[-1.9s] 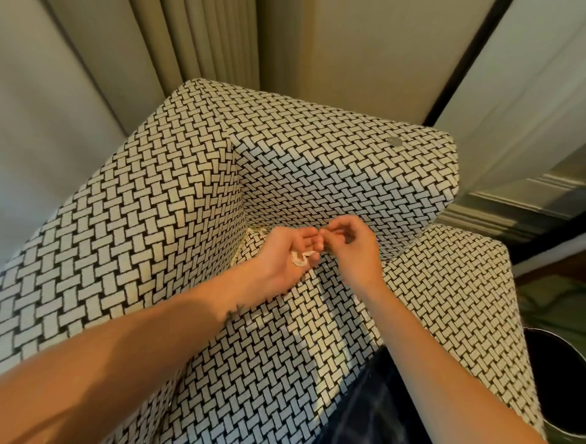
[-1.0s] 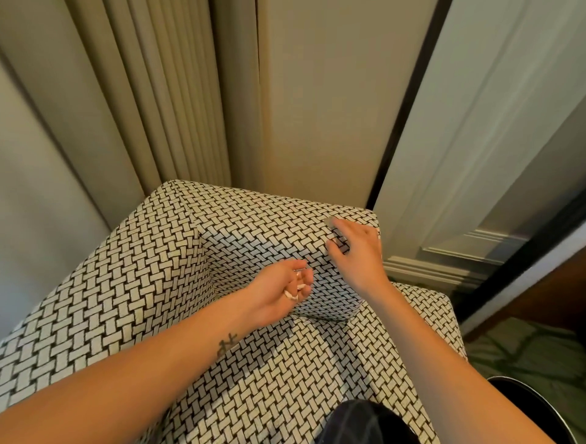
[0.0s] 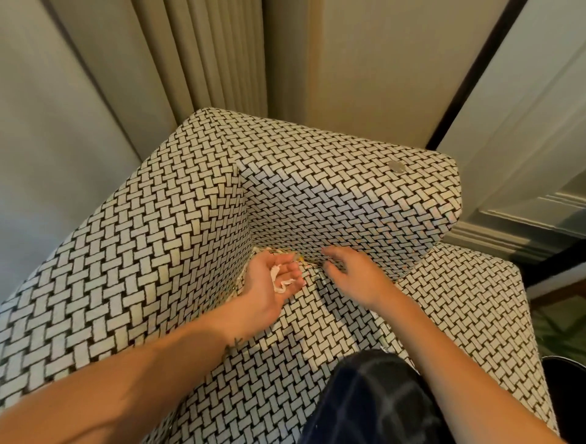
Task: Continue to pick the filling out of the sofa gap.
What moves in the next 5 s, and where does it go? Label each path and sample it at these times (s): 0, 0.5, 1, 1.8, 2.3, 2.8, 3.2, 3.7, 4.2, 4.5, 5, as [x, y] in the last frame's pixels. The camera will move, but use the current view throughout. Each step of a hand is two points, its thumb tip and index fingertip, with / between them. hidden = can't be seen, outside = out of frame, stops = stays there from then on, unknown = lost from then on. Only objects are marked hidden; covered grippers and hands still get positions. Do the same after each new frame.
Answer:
bunch of white and yellow paper scraps: [279, 280] [275, 279] [277, 281] [277, 287] [282, 288] [305, 274] [303, 273] [300, 282] [288, 273] [284, 273] [280, 274]
left hand: [278, 262]/[295, 260] [262, 246]/[296, 259] [262, 250]/[294, 262] [264, 257]/[288, 271] [277, 259]/[293, 268] [296, 276]/[306, 277] [295, 275]/[301, 281] [301, 267]/[311, 280] [282, 281]/[291, 273] [277, 282]/[287, 277] [279, 281]/[287, 278]
right hand: [324, 262]/[319, 248] [309, 272]/[321, 280] [278, 252]/[294, 268] [302, 251]/[297, 267] [319, 258]/[315, 253] [308, 267]/[309, 266] [315, 261]/[308, 258] [294, 284]/[297, 266] [305, 252]/[300, 259] [292, 257]/[291, 267] [272, 253]/[282, 267]

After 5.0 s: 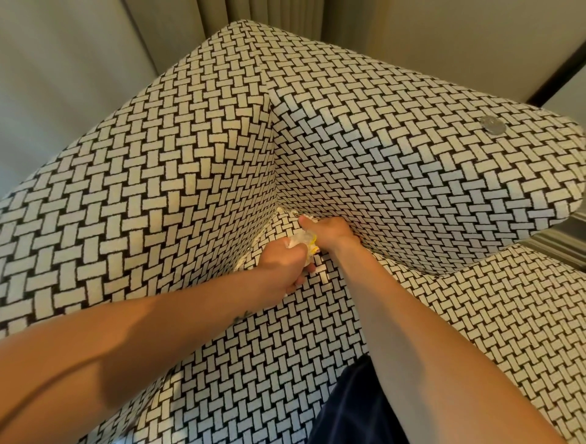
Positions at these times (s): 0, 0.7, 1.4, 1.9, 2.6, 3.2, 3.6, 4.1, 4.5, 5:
bunch of white and yellow paper scraps: [303, 243] [303, 243] [308, 238] [303, 235] [300, 245] [299, 242] [305, 244] [307, 251] [302, 261] [308, 260]
left hand: [301, 250]/[311, 248] [303, 249]/[311, 251] [302, 247]/[312, 251] [297, 246]/[305, 245] [291, 244]/[297, 243] [295, 248]/[301, 246] [294, 244]/[308, 250] [302, 244]/[310, 252] [296, 239]/[309, 257] [297, 253]/[312, 258]
right hand: [298, 216]/[307, 234] [309, 213]/[309, 233] [310, 221]/[305, 226] [318, 208]/[314, 213] [289, 222]/[295, 201] [293, 215]/[292, 206] [305, 220]/[302, 211] [308, 220]/[303, 205] [290, 232]/[284, 222] [305, 231]/[293, 203]

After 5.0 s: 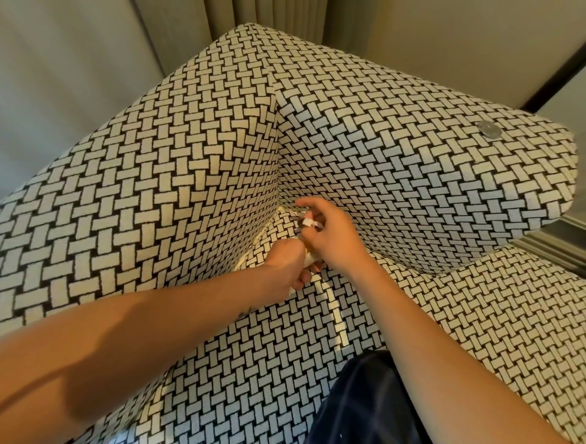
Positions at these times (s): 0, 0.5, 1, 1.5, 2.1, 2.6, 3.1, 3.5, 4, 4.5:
bunch of white and yellow paper scraps: [309, 258] [307, 249] [313, 254] [315, 243] [313, 233] [317, 249] [318, 238] [325, 234] stops
silver coin: hidden hidden [324, 221] [321, 222] [338, 227] [331, 229] [349, 220] [417, 174] [495, 126] [491, 129]
left hand: [299, 251]/[313, 256] [301, 231]/[320, 249] [317, 238]/[326, 244] [311, 241]/[310, 239] [300, 244]/[309, 238] [319, 253]/[329, 246] [323, 244]/[330, 240] [325, 230]/[334, 234] [326, 233]/[336, 241] [321, 231]/[332, 243]
right hand: [306, 230]/[295, 202] [309, 235]/[310, 218] [321, 225]/[324, 208] [317, 228]/[315, 205] [331, 236]/[327, 214] [328, 233]/[322, 216] [350, 229]/[350, 212] [430, 176]/[425, 157] [504, 138]/[498, 111] [493, 161]/[498, 116]

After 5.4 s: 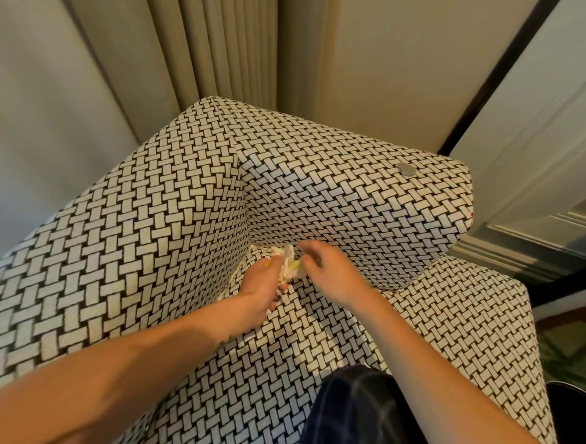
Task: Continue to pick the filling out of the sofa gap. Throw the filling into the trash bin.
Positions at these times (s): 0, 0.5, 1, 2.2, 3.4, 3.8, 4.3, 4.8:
bunch of white and yellow paper scraps: [288, 265] [278, 260] [266, 263] [289, 273] outside outside outside outside
left hand: [278, 256]/[285, 265] [275, 257]/[278, 258] [257, 263]/[250, 264] [284, 251]/[299, 263] outside outside outside outside
right hand: [301, 258]/[296, 242] [283, 273]/[275, 274] [281, 256]/[289, 265] [299, 262]/[291, 268] outside outside outside outside

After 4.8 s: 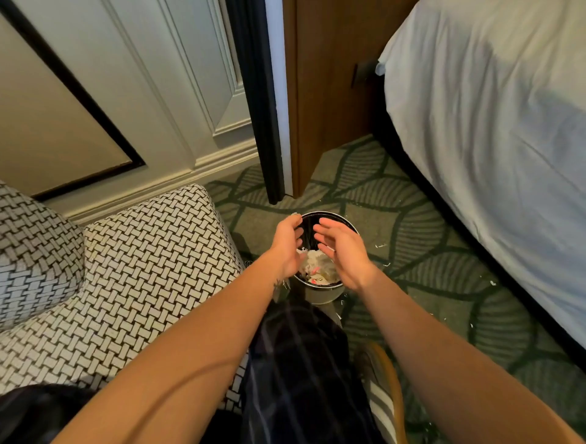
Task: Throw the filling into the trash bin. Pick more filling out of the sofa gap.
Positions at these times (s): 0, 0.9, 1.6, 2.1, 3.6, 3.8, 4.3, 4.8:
left hand: [303, 220]/[310, 221] outside/[46, 281] outside outside outside outside outside outside
right hand: [325, 232]/[318, 222] [23, 299]/[10, 288] outside outside outside outside outside outside

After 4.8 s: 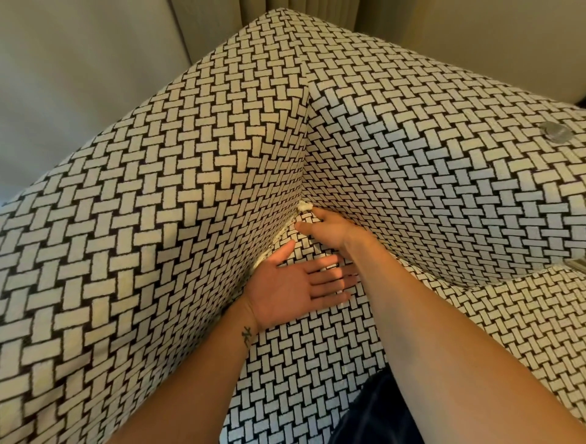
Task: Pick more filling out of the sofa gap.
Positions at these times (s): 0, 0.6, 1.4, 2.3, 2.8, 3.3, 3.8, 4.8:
crumpled white tissue wad: [305, 207] [300, 208] [301, 208] [325, 260] [299, 277] [292, 288] [292, 291] [297, 288]
left hand: [303, 244]/[340, 268] [303, 245]/[338, 270] [304, 244]/[340, 267] [301, 245]/[339, 272] [289, 258]/[313, 252] [302, 284]/[325, 278] [305, 272]/[321, 268] [300, 265]/[328, 267]
right hand: [288, 223]/[309, 210] [292, 228]/[302, 210] [287, 212]/[294, 210] [319, 260]/[308, 242] [337, 238]/[320, 226] [289, 233]/[299, 206] [280, 234]/[293, 214] [281, 230]/[289, 217]

